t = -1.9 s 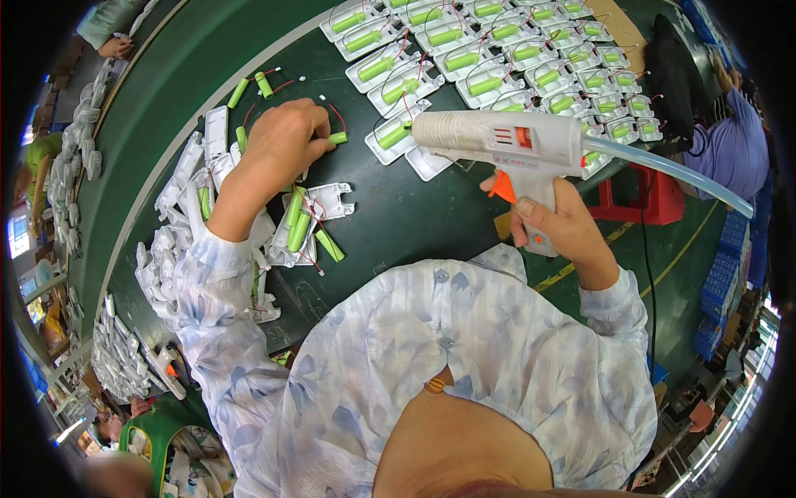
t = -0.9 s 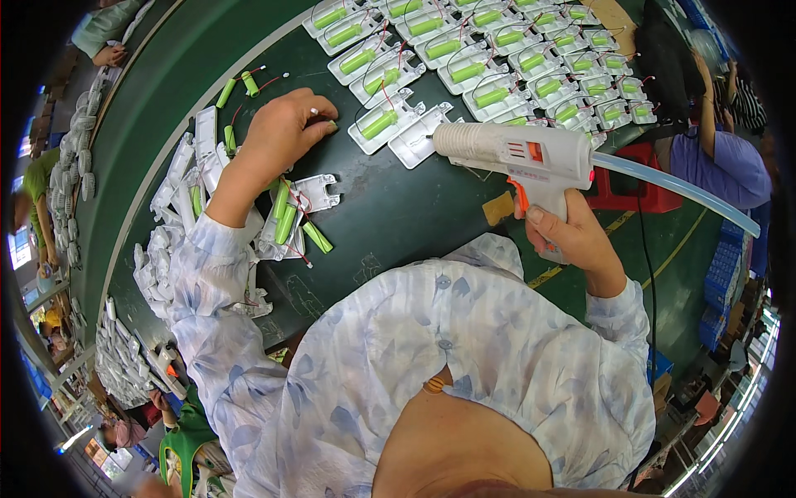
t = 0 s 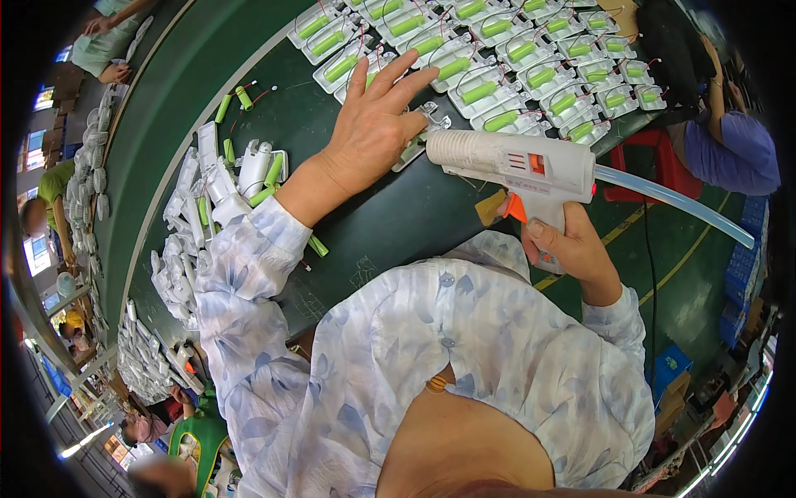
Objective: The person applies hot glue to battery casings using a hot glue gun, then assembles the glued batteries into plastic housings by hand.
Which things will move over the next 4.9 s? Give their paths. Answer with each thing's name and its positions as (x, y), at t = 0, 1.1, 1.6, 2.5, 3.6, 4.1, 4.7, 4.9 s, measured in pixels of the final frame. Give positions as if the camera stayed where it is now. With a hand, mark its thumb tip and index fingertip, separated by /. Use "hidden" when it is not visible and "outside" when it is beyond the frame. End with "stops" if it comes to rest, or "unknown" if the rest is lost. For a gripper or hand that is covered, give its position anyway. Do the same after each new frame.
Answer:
white hot glue gun with orange trigger: (529, 169) (538, 153) (548, 154) (547, 161) (553, 173) (557, 173) (540, 202) (536, 201)
white plastic housing: hidden (294, 184) (449, 179) (434, 171) stops
green battery with wire lead: (317, 245) (317, 245) (317, 245) (258, 263) (345, 234) (349, 234) hidden hidden
left hand: (409, 130)/(415, 123) (295, 209)/(285, 190) (450, 210)/(460, 194) (270, 261)/(274, 250) (339, 230)/(320, 215) (329, 221)/(308, 192) (371, 231)/(359, 211) (367, 228)/(359, 212)
right hand: (530, 222)/(512, 200) (544, 209)/(517, 181) (552, 213)/(524, 177) (550, 223)/(524, 182) (556, 231)/(532, 192) (560, 230)/(535, 192) (544, 255)/(530, 223) (540, 254)/(526, 221)

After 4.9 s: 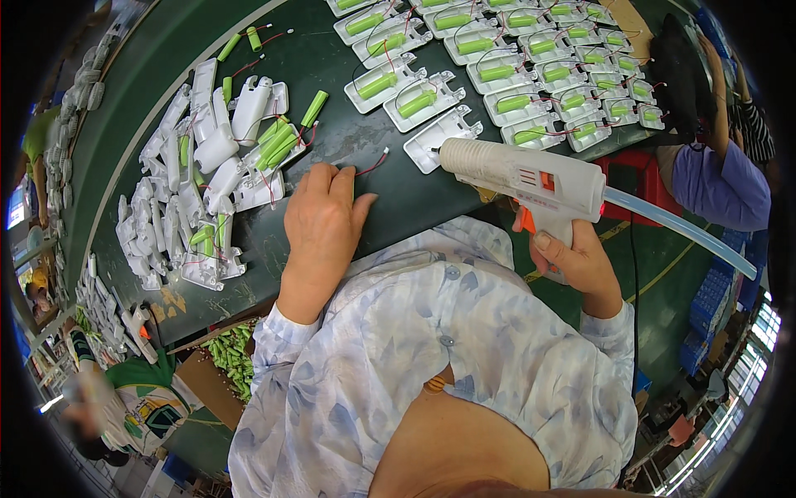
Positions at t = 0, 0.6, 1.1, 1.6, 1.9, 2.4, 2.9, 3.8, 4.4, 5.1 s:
white hot glue gun with orange trigger: (539, 184) (549, 186) (552, 188) (554, 183) (557, 182) (556, 180) (553, 177) (554, 180) (487, 209) (501, 193)
green battery with wire lead: (315, 108) (315, 108) (315, 108) (313, 103) (268, 85) (299, 167) (274, 141) (352, 212) (330, 207) (330, 204)
white plastic housing: hidden hidden hidden hidden (284, 144) (284, 144) (280, 128) (371, 181) stops
left hand: (358, 190)/(352, 171) (428, 135)/(434, 124) (424, 129)/(432, 118) (308, 117)/(306, 97) (274, 99)/(265, 88) (299, 168)/(294, 156) (273, 149)/(266, 144) (342, 207)/(345, 199) (326, 205)/(327, 186) (332, 205)/(323, 190)
right hand: (539, 236)/(525, 204) (546, 236)/(531, 199) (544, 237)/(530, 211) (547, 234)/(533, 211) (549, 234)/(535, 208) (557, 233)/(535, 203) (553, 232)/(531, 201) (553, 237)/(528, 202) (499, 261)/(484, 215) (507, 247)/(492, 208)

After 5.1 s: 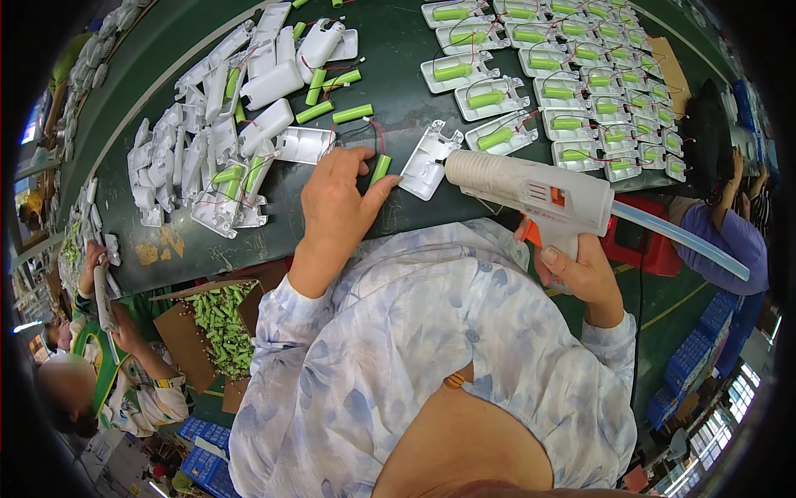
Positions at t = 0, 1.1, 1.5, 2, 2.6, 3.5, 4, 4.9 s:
white hot glue gun with orange trigger: (546, 199) (544, 200) (538, 196) (525, 196) (630, 193) (629, 189) (622, 186) (613, 124)
green battery with wire lead: (486, 98) (486, 98) (486, 98) (486, 98) (486, 98) (501, 91) stops
white plastic housing: (489, 98) (489, 98) (489, 98) (489, 98) (489, 98) (506, 92) stops
white plastic housing: (499, 136) (499, 136) (499, 136) (499, 136) (499, 136) (516, 125) stops
green battery with wire lead: (495, 138) (495, 138) (495, 138) (495, 138) (495, 138) (510, 125) stops
green battery with wire lead: (379, 172) (424, 166) (419, 167) (413, 165) (503, 168) (518, 164) stops
white plastic housing: (429, 161) (429, 161) (426, 159) (420, 157) (513, 168) (522, 165) stops
white housing with green battery: (454, 71) (454, 71) (454, 71) (454, 71) (454, 71) (478, 59) (459, 64) (479, 63)
white housing with green battery: (469, 37) (469, 37) (469, 37) (469, 37) (469, 37) (470, 33) (452, 35) (465, 36)
left hand: (377, 174)/(372, 157) (421, 179)/(407, 153) (424, 194)/(404, 141) (413, 190)/(393, 139) (482, 198)/(486, 149) (485, 62)/(440, 33) (438, 30)/(412, 16) (332, 65)/(311, 37)
right hand: (545, 249)/(532, 212) (544, 249)/(530, 208) (538, 245)/(524, 214) (528, 248)/(517, 206) (619, 243)/(596, 201) (616, 239)/(593, 196) (614, 244)/(584, 191) (611, 187)/(574, 131)

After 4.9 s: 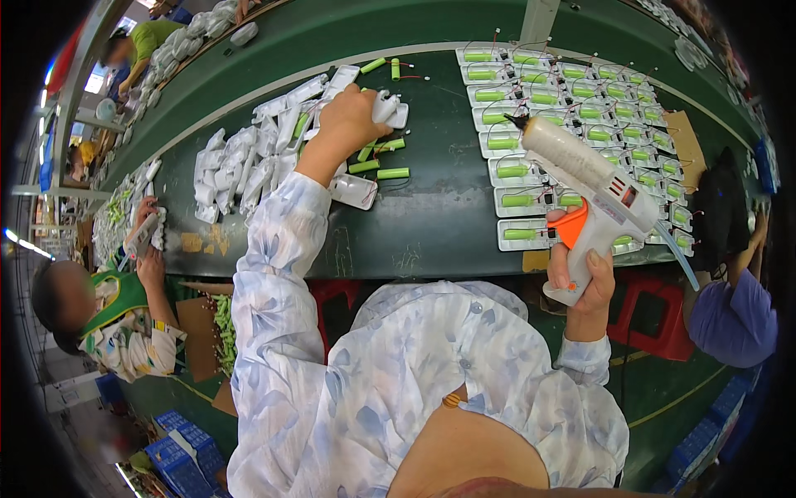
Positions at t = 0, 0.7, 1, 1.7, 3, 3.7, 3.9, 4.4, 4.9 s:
white hot glue gun with orange trigger: (603, 197) (583, 165) (586, 161) (602, 196) (577, 176) (575, 171) (577, 171) (573, 171) (583, 176)
white plastic housing: (384, 108) (407, 110) (394, 103) (457, 163) (454, 195) stops
white plastic housing: (397, 116) (397, 116) (397, 116) (442, 122) (449, 166) stops
white plastic housing: hidden hidden hidden (363, 108) (409, 105) (442, 138) stops
white plastic housing: (341, 82) (341, 82) (341, 82) (341, 82) (341, 82) (338, 77) (343, 80) (357, 86) (436, 108)
left hand: (386, 129)/(372, 101) (398, 125)/(405, 100) (391, 127)/(390, 119) (432, 151)/(438, 141) (382, 104)/(391, 92) (349, 100)/(345, 89) (348, 102)/(341, 94) (344, 96)/(346, 89) (425, 111)/(430, 105)
right hand: (596, 253)/(571, 205) (579, 225)/(555, 184) (583, 216)/(557, 179) (592, 248)/(570, 207) (571, 228)/(546, 194) (571, 224)/(553, 190) (573, 224)/(556, 191) (573, 232)/(553, 197) (579, 229)/(560, 194)

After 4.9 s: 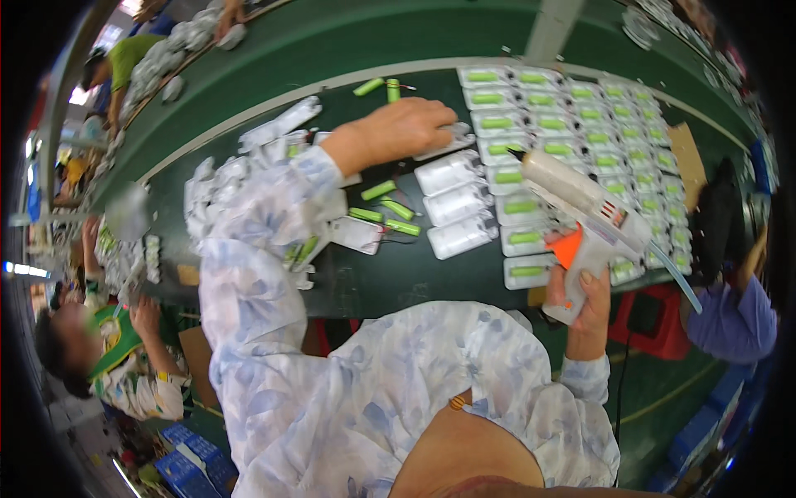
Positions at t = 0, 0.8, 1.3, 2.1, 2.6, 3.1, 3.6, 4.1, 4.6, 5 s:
white hot glue gun with orange trigger: (595, 218) (573, 196) (580, 208) (588, 210) (590, 210) (588, 208) (586, 202) (584, 191) (608, 112) (614, 64)
white plastic housing: hidden (337, 141) (329, 149) (436, 121) (431, 118) (440, 121) stops
white plastic housing: hidden hidden hidden hidden hidden hidden hidden (335, 152) (371, 100) (414, 83)
left hand: (432, 140)/(438, 134) (335, 164)/(340, 154) (319, 187)/(332, 165) (411, 135)/(406, 126) (425, 99)/(433, 96) (393, 123)/(405, 102) (341, 149)/(340, 140) (337, 168)/(329, 167) (357, 112)/(352, 113) (399, 85)/(397, 85)
right hand: (587, 274)/(569, 233) (573, 257)/(559, 218) (574, 269)/(555, 225) (581, 267)/(558, 227) (583, 270)/(561, 230) (581, 266)/(562, 226) (581, 262)/(567, 220) (579, 253)/(563, 208) (603, 186)/(572, 145) (628, 138)/(588, 104)

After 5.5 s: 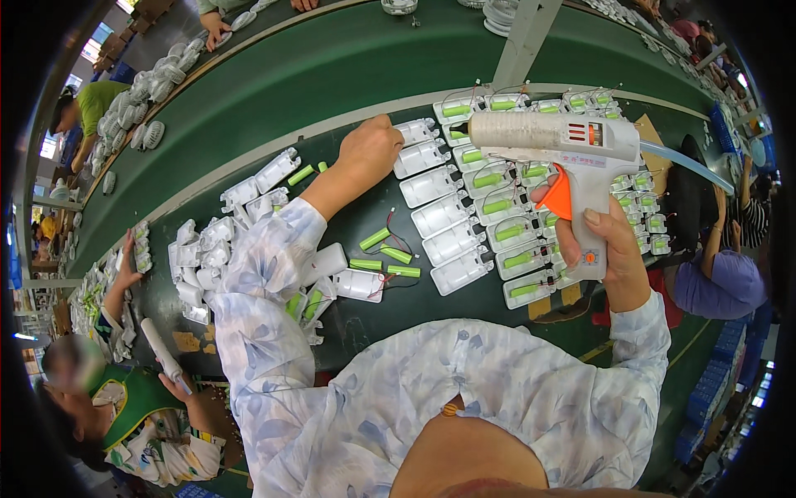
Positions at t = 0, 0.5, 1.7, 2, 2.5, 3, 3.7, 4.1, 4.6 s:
white hot glue gun with orange trigger: (573, 147) (535, 130) (503, 119) (511, 125) (483, 131) (477, 132) (497, 138) (496, 125) (494, 132)
green battery with wire lead: (323, 167) (332, 184) (359, 152) (365, 144) (367, 143) (365, 142) (422, 138) (407, 137) (407, 137)
left hand: (395, 142)/(394, 142) (339, 191)/(334, 180) (360, 143)/(356, 139) (370, 128)/(372, 127) (371, 126)/(369, 125) (371, 123)/(369, 122) (423, 131)/(422, 125) (360, 165)/(353, 157) (335, 213)/(338, 206)
right hand: (593, 210)/(549, 180) (546, 190)/(517, 168) (521, 162)/(501, 146) (522, 169)/(505, 157) (490, 179)/(482, 176) (484, 178)/(478, 177) (501, 183)/(488, 175) (499, 169)/(486, 169) (500, 175)/(490, 175)

